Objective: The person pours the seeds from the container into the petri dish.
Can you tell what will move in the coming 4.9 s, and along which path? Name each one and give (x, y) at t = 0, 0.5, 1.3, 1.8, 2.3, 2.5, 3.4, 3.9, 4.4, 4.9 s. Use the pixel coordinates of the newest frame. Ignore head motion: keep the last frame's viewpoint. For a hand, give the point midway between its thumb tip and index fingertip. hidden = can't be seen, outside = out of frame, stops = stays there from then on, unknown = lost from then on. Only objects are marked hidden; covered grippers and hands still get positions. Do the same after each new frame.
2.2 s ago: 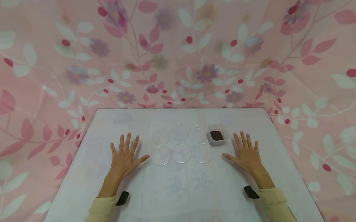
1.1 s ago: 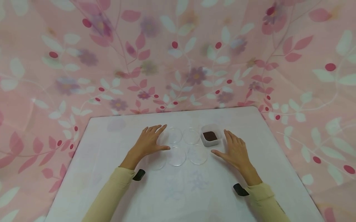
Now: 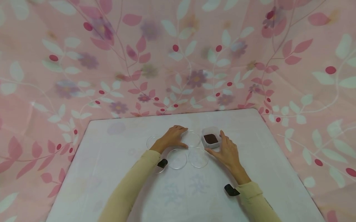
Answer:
square plastic seed container: (211, 137) (211, 137) (212, 136) (216, 130) (215, 127) (212, 127) (209, 129) (205, 130) stops
right hand: (213, 141) (213, 140) (214, 138) (218, 133) (216, 129) (213, 129) (207, 131) (205, 133) stops

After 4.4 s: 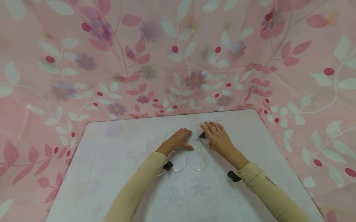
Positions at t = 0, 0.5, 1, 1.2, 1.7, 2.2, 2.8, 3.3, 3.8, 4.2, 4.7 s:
square plastic seed container: (204, 133) (204, 133) (204, 133) (204, 133) (205, 133) (206, 133) (208, 132) (209, 132) (213, 132) (217, 134) (219, 137)
right hand: (204, 135) (205, 134) (205, 134) (204, 134) (206, 135) (207, 135) (211, 134) (212, 133) (215, 133) (219, 134) (221, 136)

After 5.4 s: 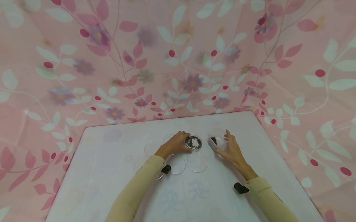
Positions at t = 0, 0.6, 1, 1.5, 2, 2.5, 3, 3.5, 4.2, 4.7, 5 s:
clear petri dish lid: (197, 162) (197, 162) (197, 162) (197, 162) (197, 162) (197, 162) (196, 162) (197, 161) (201, 148) (204, 138) (206, 137)
right hand: (221, 140) (221, 141) (221, 141) (220, 139) (203, 146) (195, 161) (193, 162) (193, 162) (197, 146) (201, 137) (203, 136)

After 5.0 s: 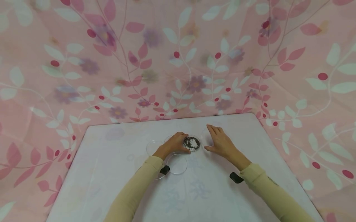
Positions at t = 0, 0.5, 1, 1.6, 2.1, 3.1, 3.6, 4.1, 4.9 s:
clear petri dish lid: (208, 138) (206, 139) (205, 140) (204, 140) (202, 140) (195, 139) (193, 140) (192, 141) (191, 142)
right hand: (205, 137) (202, 138) (201, 139) (200, 139) (199, 138) (190, 139) (189, 141) (187, 143) (185, 144)

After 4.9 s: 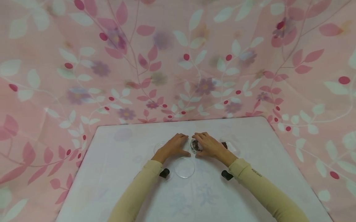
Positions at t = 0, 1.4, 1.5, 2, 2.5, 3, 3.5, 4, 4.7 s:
left hand: (188, 146) (186, 146) (186, 146) (181, 146) (178, 147) (178, 148) unknown
right hand: (193, 147) (192, 149) (192, 149) (192, 149) (192, 149) (192, 149) (192, 149) (197, 142) (227, 140)

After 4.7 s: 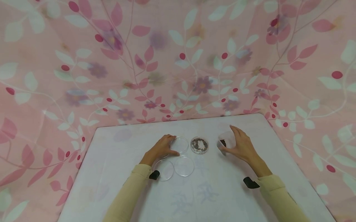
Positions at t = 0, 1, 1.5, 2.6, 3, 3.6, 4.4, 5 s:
square plastic seed container: (227, 142) (228, 143) (228, 142) (225, 139) (221, 135) (208, 133) (197, 134) (192, 136)
right hand: (225, 138) (231, 145) (230, 145) (227, 142) (222, 137) (210, 135) (199, 135) (194, 137)

